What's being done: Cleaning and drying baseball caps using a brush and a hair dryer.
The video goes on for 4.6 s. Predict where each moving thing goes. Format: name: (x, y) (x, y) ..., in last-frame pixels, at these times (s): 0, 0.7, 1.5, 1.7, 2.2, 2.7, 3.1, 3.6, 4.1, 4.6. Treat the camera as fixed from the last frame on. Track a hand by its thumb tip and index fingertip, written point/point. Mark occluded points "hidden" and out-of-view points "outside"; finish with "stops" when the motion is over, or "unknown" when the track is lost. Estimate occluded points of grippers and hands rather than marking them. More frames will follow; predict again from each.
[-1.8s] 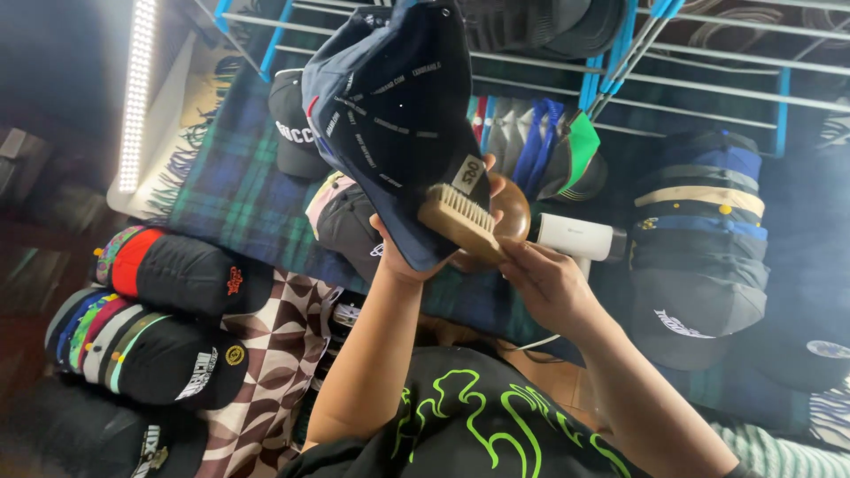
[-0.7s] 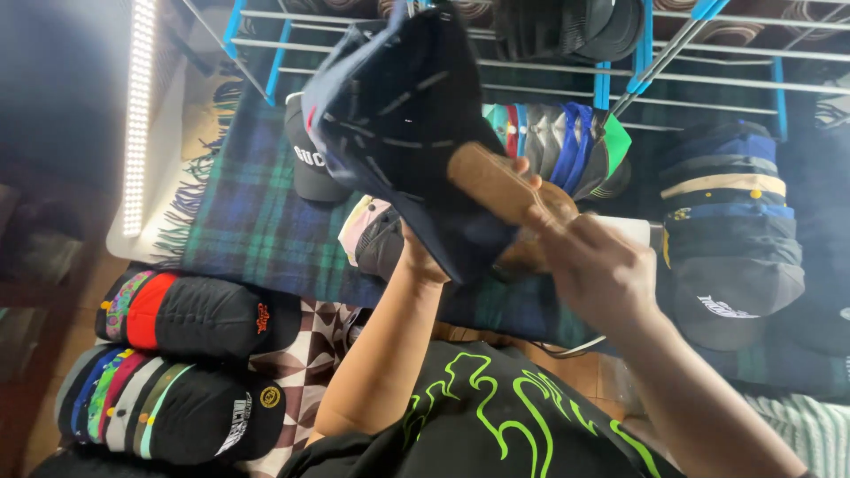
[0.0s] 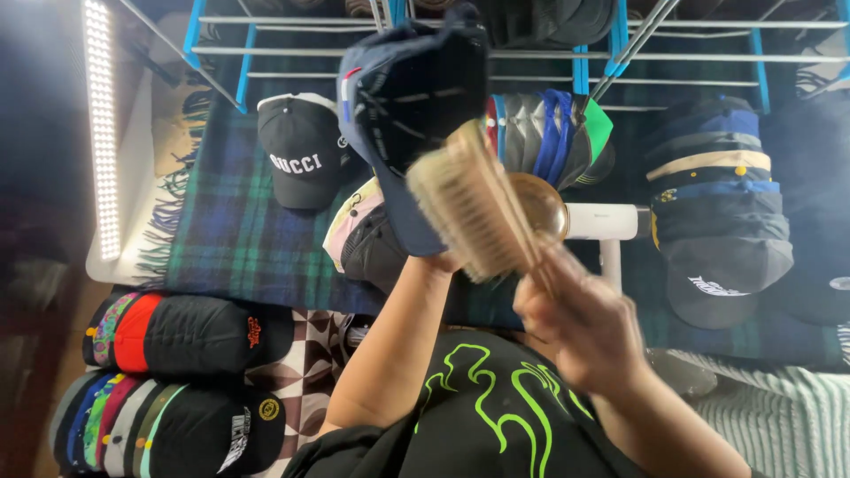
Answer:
navy baseball cap with tricolor stripe: (412, 113) (419, 120) (452, 124) (455, 113) (480, 122) (448, 119) (453, 143) (473, 133) (451, 126) (455, 135)
wooden bristle brush: (481, 215) (450, 238) (533, 181) (516, 271) (511, 277) (524, 212) (564, 147) (545, 143) (479, 263) (562, 187)
left hand: (414, 175)/(478, 139) (411, 178)/(462, 143) (418, 166)/(458, 159) (422, 171)/(464, 162) (441, 178)/(488, 164) (395, 195)/(477, 177) (394, 190)/(493, 188) (416, 189)/(513, 189) (444, 184)/(503, 182) (482, 186)/(504, 180)
right hand: (530, 304)/(538, 241) (488, 297)/(473, 248) (552, 224)/(538, 178) (538, 287)/(513, 253) (530, 303)/(514, 263) (556, 265)/(547, 232) (596, 209)/(580, 185) (594, 186)/(584, 176) (506, 324)/(504, 285) (604, 251)/(607, 224)

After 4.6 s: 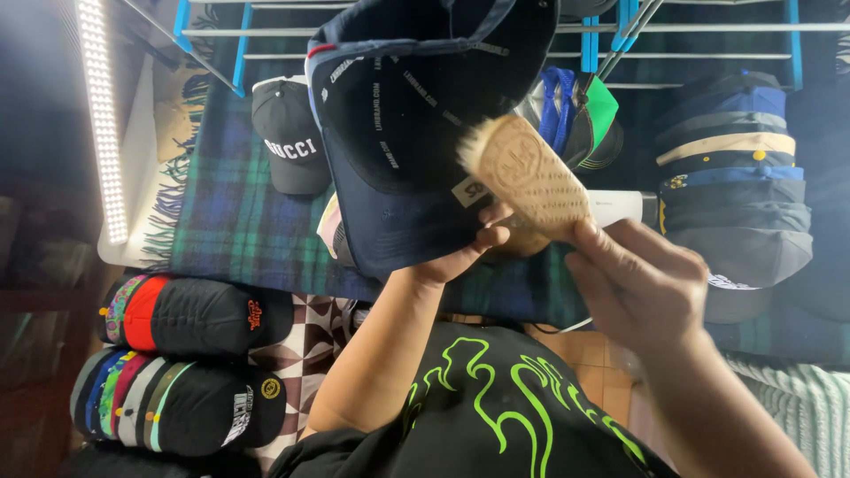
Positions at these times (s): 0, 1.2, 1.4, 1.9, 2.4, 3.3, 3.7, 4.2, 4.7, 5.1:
navy baseball cap with tricolor stripe: (422, 126) (447, 108) (448, 98) (454, 94) (400, 86) (469, 148) (454, 161) (445, 197) (390, 226) (396, 219)
wooden bristle brush: (534, 183) (509, 186) (497, 205) (522, 196) (416, 245) (540, 170) (596, 254) (581, 282) stops
white hair-dryer-style steamer: (616, 210) (616, 210) (616, 210) (616, 210) (616, 210) (616, 210) (616, 210) (616, 210) (617, 206) (677, 199)
left hand: (452, 181)/(476, 174) (460, 173)/(497, 156) (456, 156)/(502, 139) (455, 154)/(518, 154) (371, 151)/(471, 138) (419, 197)/(498, 191) (423, 204)/(501, 191) (449, 286)/(481, 207) (444, 294)/(432, 255) (393, 269)/(399, 237)
right hand: (578, 252)/(578, 225) (565, 256)/(550, 210) (540, 266)/(529, 219) (549, 291)/(554, 245) (482, 313)/(480, 271) (549, 284)/(540, 255) (589, 292)/(588, 284) (610, 256)/(625, 236) (606, 254)/(625, 227) (647, 261)/(666, 225)

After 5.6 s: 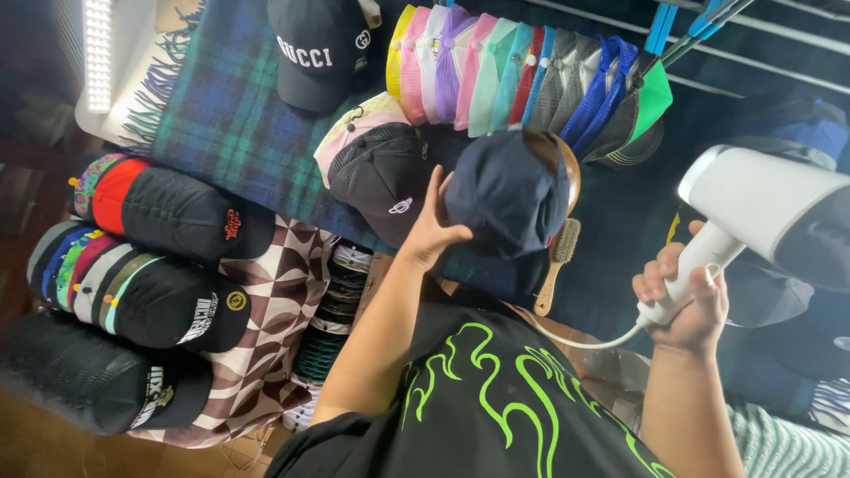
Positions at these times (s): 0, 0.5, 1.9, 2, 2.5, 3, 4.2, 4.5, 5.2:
navy baseball cap with tricolor stripe: (505, 195) (503, 200) (439, 140) (460, 140) (481, 151) (502, 135) (546, 121) (562, 123) (553, 116)
white hair-dryer-style steamer: (764, 219) (696, 235) (636, 259) (617, 256) (615, 242) (642, 234) (616, 284) (624, 292) (629, 277)
left hand: (468, 232)/(439, 168) (500, 272)/(437, 190) (398, 196)/(473, 149) (414, 197)/(495, 157) (440, 197)/(528, 173) (453, 191)/(540, 169) (484, 190)/(582, 161) (493, 179)/(587, 152) (472, 132)/(523, 126)
right hand: (699, 275)/(692, 229) (658, 254)/(639, 267) (602, 311)/(613, 329) (589, 301)/(611, 307) (581, 294)/(612, 292) (599, 284)/(629, 281) (603, 339)/(606, 300) (600, 350)/(591, 318) (597, 338)/(593, 329)

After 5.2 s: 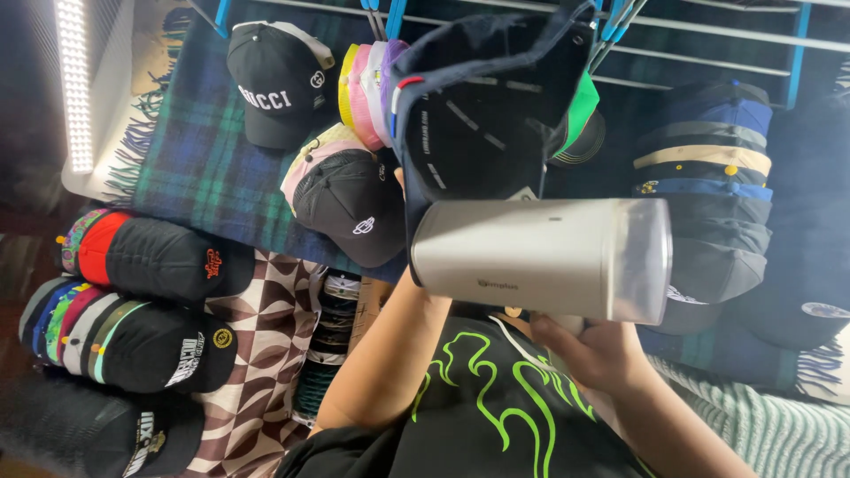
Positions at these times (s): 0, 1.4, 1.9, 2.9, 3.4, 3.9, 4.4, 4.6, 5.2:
navy baseball cap with tricolor stripe: (481, 126) (431, 154) (445, 175) (503, 193) (527, 213) (535, 242) (455, 265) (405, 254) (325, 127)
white hair-dryer-style steamer: (542, 260) (607, 220) (578, 209) (567, 216) stops
left hand: (408, 149)/(458, 138) (421, 180)/(445, 162) (443, 206)/(397, 162) (393, 110)/(453, 123) (456, 194)/(462, 145) (495, 281)/(509, 270) (416, 259)/(429, 247) (333, 193)/(374, 178) (282, 168)/(292, 150)
right hand: (533, 324)/(531, 317) (584, 248)/(587, 249) (560, 235)/(567, 238) (586, 239)/(556, 223) (597, 230)/(584, 211) (594, 210)/(591, 182) (508, 239)/(478, 219) (464, 256)/(428, 224) (348, 173)/(350, 152)

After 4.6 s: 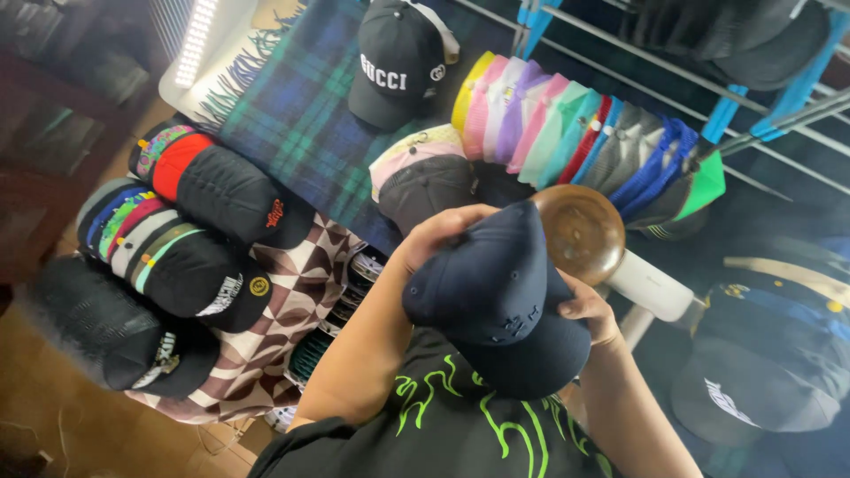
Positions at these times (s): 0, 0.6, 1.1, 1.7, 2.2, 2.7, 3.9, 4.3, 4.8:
navy baseball cap with tricolor stripe: (502, 295) (443, 132) (376, 74) (387, 87) stops
black cap with white monogram and Coast lettering: (428, 190) (428, 190) (428, 190) (428, 190) (428, 190) (444, 230) (587, 269) (606, 283) (603, 280)
left hand: (462, 217)/(505, 215) (391, 159)/(403, 143) (336, 88)/(335, 71) (361, 115)/(353, 96) (352, 115)/(349, 104) (398, 247)/(399, 242) (506, 256)/(550, 270) (555, 261)/(583, 263) (541, 189)/(529, 175)
right hand: (557, 315)/(525, 268) (451, 184)/(456, 163) (384, 113)/(406, 113) (383, 110)/(418, 105) (460, 108)/(470, 93) (481, 261)/(492, 222) (633, 325)/(642, 278) (641, 327)/(624, 288) (658, 337)/(631, 293)

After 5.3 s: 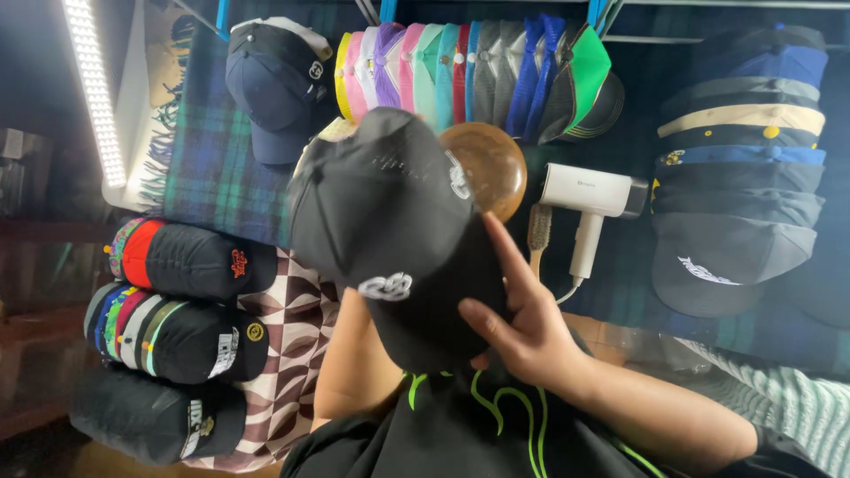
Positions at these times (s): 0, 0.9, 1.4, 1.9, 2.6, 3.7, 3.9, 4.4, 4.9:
black cap with white monogram and Coast lettering: (398, 232) (497, 236) (573, 151) (571, 184) (581, 191) (448, 170) (453, 186) (457, 202) (456, 197)
left hand: (372, 169)/(393, 171) (357, 153)/(387, 177) (498, 206)/(493, 175) (456, 211)/(471, 196) (466, 206)/(476, 187) (436, 208)/(423, 190) (444, 232)/(426, 208) (446, 259)/(446, 257) (445, 254)/(443, 251)
right hand: (468, 313)/(493, 221) (600, 267)/(599, 227) (535, 262)/(559, 199) (583, 209)/(575, 174) (626, 177)/(596, 175) (516, 218)/(522, 184) (520, 245)/(527, 210) (507, 269)/(518, 232) (503, 267)/(513, 230)

